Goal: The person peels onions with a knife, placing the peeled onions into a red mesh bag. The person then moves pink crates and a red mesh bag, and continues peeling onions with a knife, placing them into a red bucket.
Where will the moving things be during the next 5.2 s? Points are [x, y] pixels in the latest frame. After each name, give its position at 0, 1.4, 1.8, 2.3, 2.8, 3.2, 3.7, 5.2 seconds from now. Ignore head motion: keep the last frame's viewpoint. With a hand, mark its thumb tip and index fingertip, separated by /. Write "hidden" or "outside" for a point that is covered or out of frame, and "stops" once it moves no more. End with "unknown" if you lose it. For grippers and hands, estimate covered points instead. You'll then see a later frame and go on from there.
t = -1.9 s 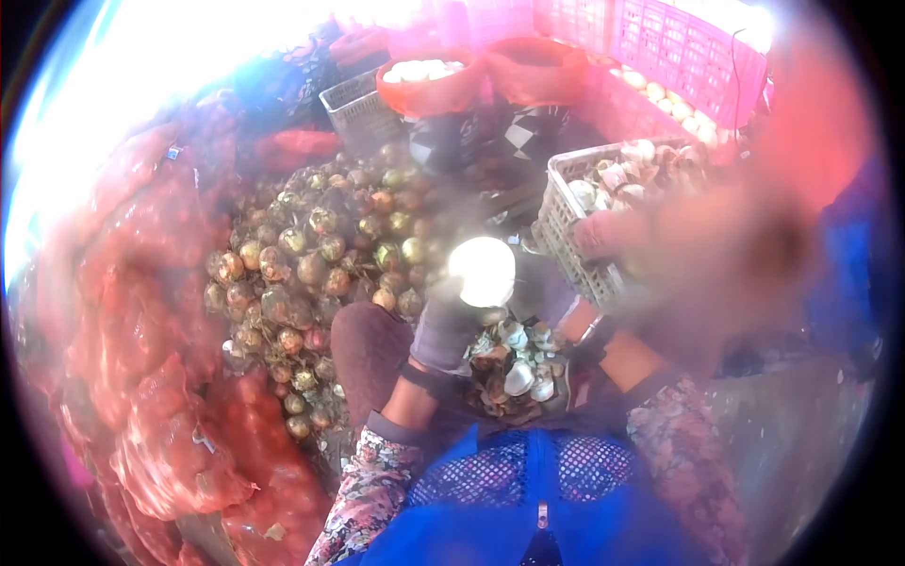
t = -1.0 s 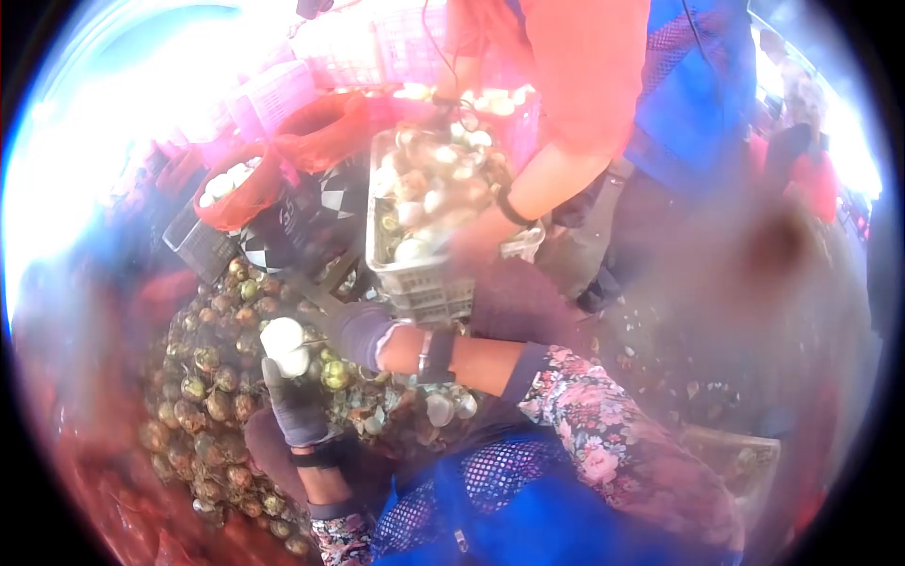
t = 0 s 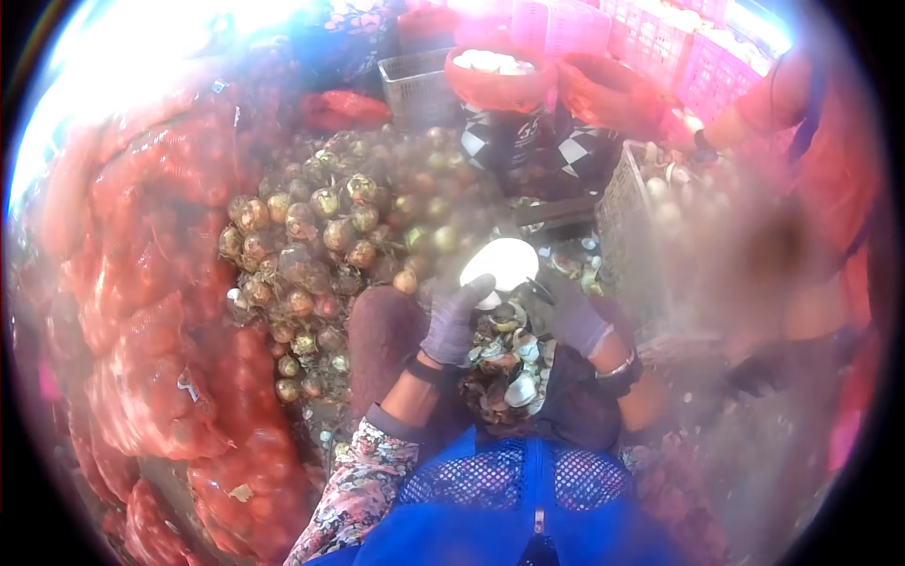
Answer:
peeled white onion: [501, 269] [519, 294] [558, 253] hidden hidden hidden hidden hidden
small curved knife: [537, 287] [558, 279] [558, 236] [555, 183] hidden hidden hidden [535, 259]
left hand: [490, 277]/[490, 246] [518, 295]/[510, 268] [456, 252]/[462, 241] [344, 236]/[354, 222] [379, 306]/[375, 305] [452, 243]/[443, 222] [446, 271]/[442, 254] [526, 254]/[485, 210]
right hand: [529, 297]/[525, 264] [541, 296]/[535, 290] [570, 257]/[546, 268] [546, 188]/[528, 188] [527, 215]/[510, 219] [548, 210]/[531, 220] [561, 222]/[541, 241] [544, 275]/[531, 232]

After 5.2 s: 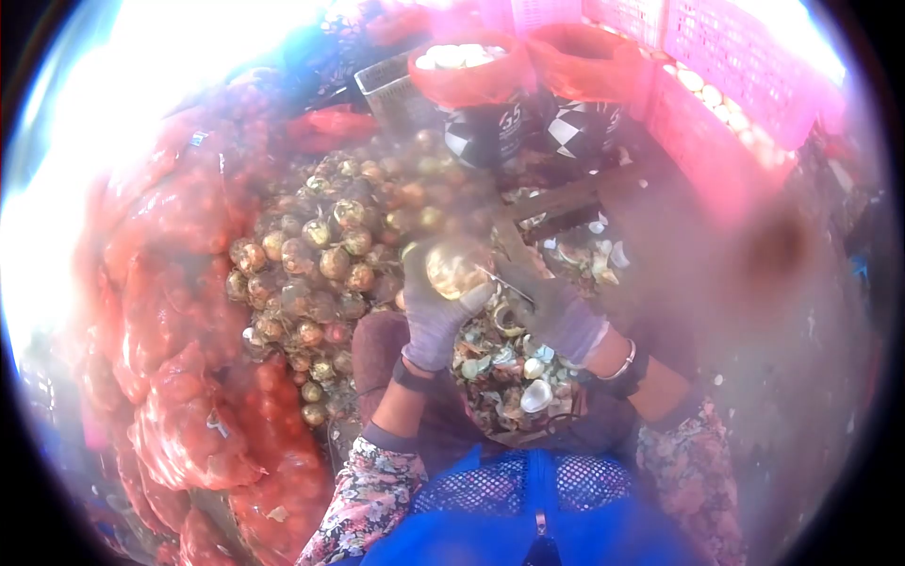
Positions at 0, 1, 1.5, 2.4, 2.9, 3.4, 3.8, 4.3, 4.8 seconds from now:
large yellowish onion: [457, 269] [478, 297] [481, 301] [495, 295] [466, 283] [483, 287] [499, 299] [490, 307] [500, 309]
small curved knife: [506, 284] [500, 278] [497, 276] [573, 238] [520, 269] [528, 293] [521, 290] [515, 267] [536, 282]
left hand: [490, 285]/[443, 242] [497, 299]/[479, 268] [483, 296]/[496, 275] [488, 293]/[496, 269] [446, 283]/[480, 256] [508, 306]/[471, 259] [526, 317]/[480, 273] [469, 313]/[499, 281] [501, 309]/[504, 283]
right hand: [519, 299]/[498, 256] [523, 322]/[521, 310] [506, 291]/[501, 259] [545, 261]/[541, 282] [516, 301]/[512, 263] [524, 305]/[511, 261] [520, 309]/[500, 273] [509, 303]/[495, 278] [528, 299]/[512, 271]

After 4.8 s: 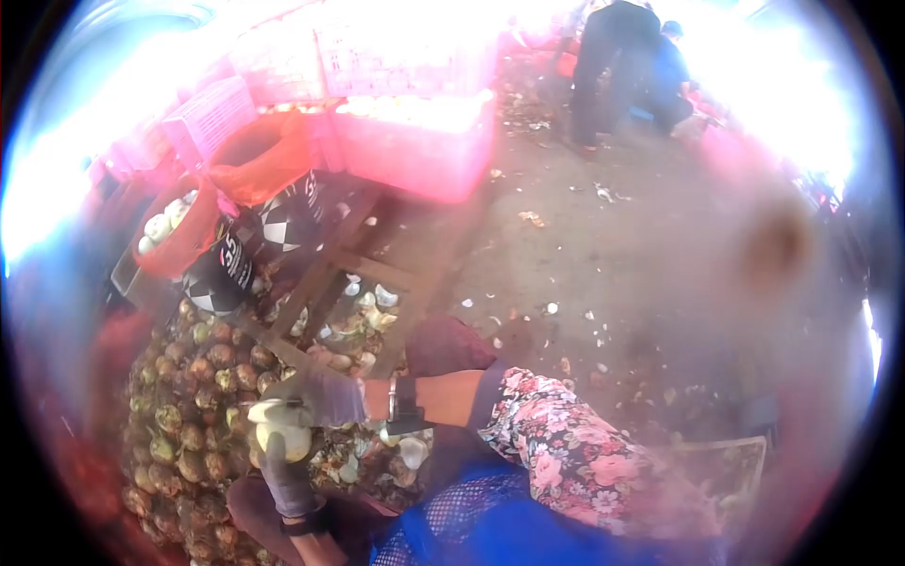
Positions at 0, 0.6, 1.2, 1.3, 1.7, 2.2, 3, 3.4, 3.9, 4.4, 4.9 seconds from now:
large yellowish onion: [283, 434] [277, 436] [278, 430] [274, 426] [261, 436] [227, 441] [164, 399] [131, 237] hidden hidden hidden
small curved knife: [280, 402] [286, 401] [290, 400] [289, 397] [285, 377] [260, 372] [250, 406] [249, 307] [293, 341] [255, 262] [194, 235]
black bucket with red mesh liner, full of peeled onions: [198, 250] [198, 250] [198, 250] [198, 250] [198, 250] [198, 250] [198, 250] [198, 250] [191, 254] [182, 239] [173, 238]
left hand: [278, 437]/[275, 412] [295, 431]/[263, 416] [296, 428]/[254, 414] [292, 429]/[252, 413] [281, 439]/[244, 419] [232, 450]/[215, 422] [157, 410]/[172, 390] [133, 258]/[135, 248] [171, 242]/[169, 234] [173, 237]/[173, 233] [183, 261]/[195, 267]
right hand: [284, 418]/[258, 407] [305, 421]/[263, 405] [296, 410]/[269, 399] [295, 410]/[268, 400] [289, 410]/[273, 374] [269, 416]/[253, 388] [270, 436]/[252, 409] [258, 328]/[262, 327] [296, 345]/[303, 348] [246, 262]/[247, 267] [165, 232]/[175, 249]

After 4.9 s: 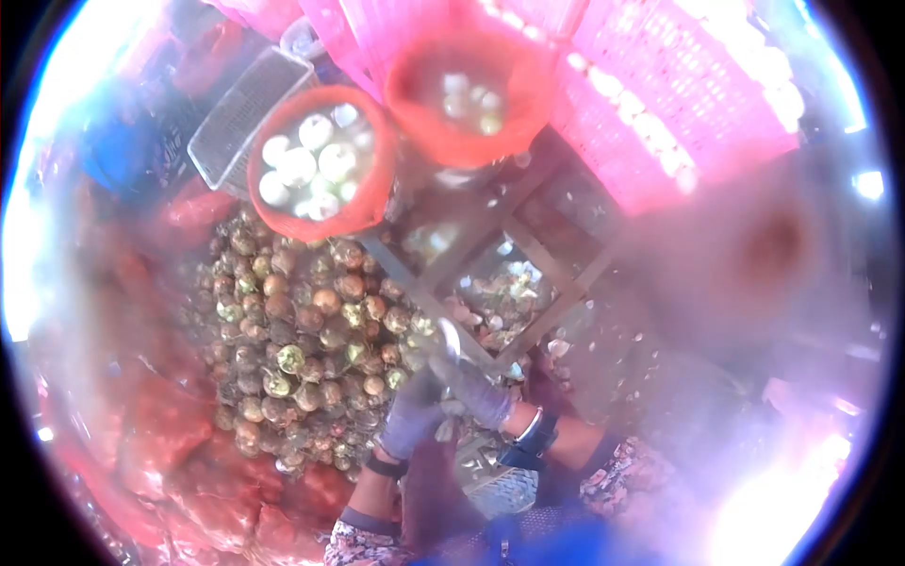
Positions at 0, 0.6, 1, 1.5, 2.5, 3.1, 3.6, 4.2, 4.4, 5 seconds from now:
small curved knife: [450, 344] [229, 498] [242, 513] [253, 510] [277, 502] [316, 527] [325, 530] [312, 526] [317, 531] [314, 377]
black bucket with red mesh liner and a few onions: [468, 102] [468, 102] [468, 102] [468, 102] [468, 102] [468, 102] [468, 102] [449, 113] [442, 117] [457, 262]
left hand: [459, 403]/[447, 374] [254, 515]/[260, 510] [262, 526]/[257, 515] [306, 488]/[300, 462] [304, 508]/[295, 494] [344, 537]/[339, 526] [350, 540]/[345, 529] [336, 533]/[336, 524] [340, 536]/[341, 527] [335, 380]/[331, 368]
right hand: [430, 373]/[416, 349] [620, 312]/[636, 236] unknown

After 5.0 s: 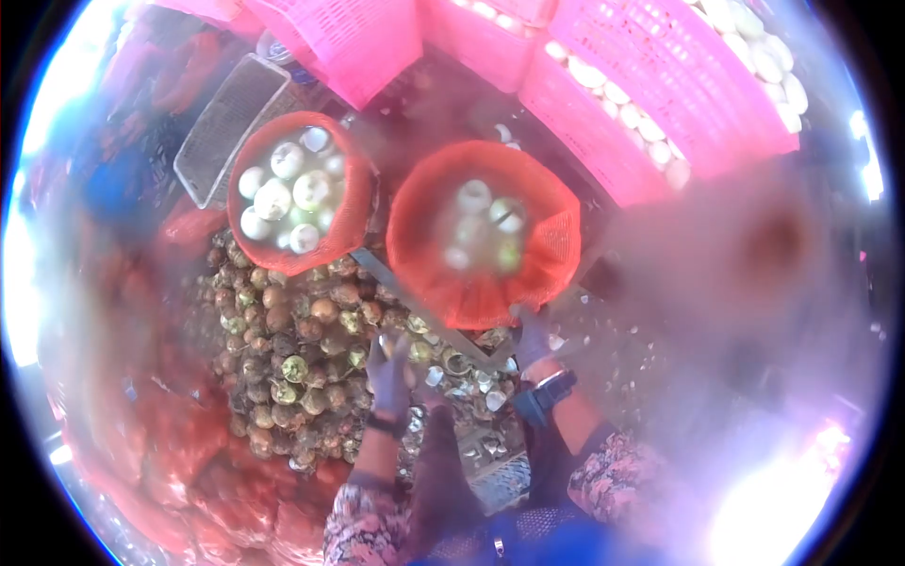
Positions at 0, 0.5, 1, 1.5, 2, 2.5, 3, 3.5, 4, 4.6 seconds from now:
small curved knife: [385, 342] [394, 298] [387, 299] [437, 314] [496, 331] [593, 386] hidden hidden hidden hidden
black bucket with red mesh liner and a few onions: [484, 233] [502, 246] [500, 249] [497, 289] [602, 360] [659, 423] [622, 435] [589, 432] stops
left hand: [407, 342]/[399, 332] [425, 299]/[410, 282] [418, 302]/[405, 282] [419, 345]/[410, 318] [517, 369]/[508, 332] [605, 408]/[600, 375] [468, 358]/[459, 342] [268, 256]/[272, 262] [283, 256]/[286, 256] [289, 253]/[290, 251]
right hand: [515, 306]/[528, 290] [567, 286]/[559, 272] [574, 236]/[565, 233] [540, 336]/[530, 345] [633, 403]/[621, 412] [672, 480]/[667, 496] [633, 436]/[629, 444] [585, 338]/[586, 331] [373, 200]/[368, 203] [302, 155]/[300, 181]

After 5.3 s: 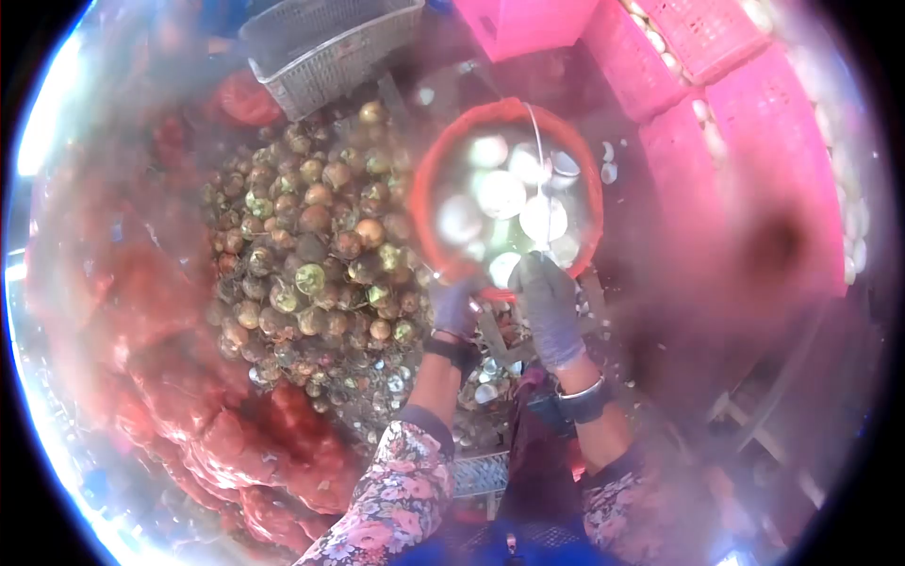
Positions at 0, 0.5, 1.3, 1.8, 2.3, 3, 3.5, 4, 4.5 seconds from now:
small curved knife: hidden [418, 210] [442, 194] [399, 261] [363, 319] [412, 421] [368, 426] [378, 438] [348, 469]
black bucket with red mesh liner, full of peeled onions: [506, 201] [500, 160] [516, 156] [500, 155] [434, 262] [448, 351] [385, 367] [406, 401] [374, 433]
left hand: [478, 275]/[468, 265] [465, 224]/[466, 224] [483, 193]/[490, 189] [459, 214]/[463, 211] [398, 330]/[399, 325] [437, 417]/[438, 407] [387, 424]/[389, 415] [398, 444]/[388, 431] [367, 479]/[362, 469]
right hand: [527, 254]/[515, 281] [496, 179]/[492, 170] [484, 153]/[480, 148] [454, 156]/[448, 173] [432, 324]/[425, 342] [508, 402]/[508, 392] [368, 386]/[381, 401] [384, 436]/[400, 456] [344, 471]/[357, 486]

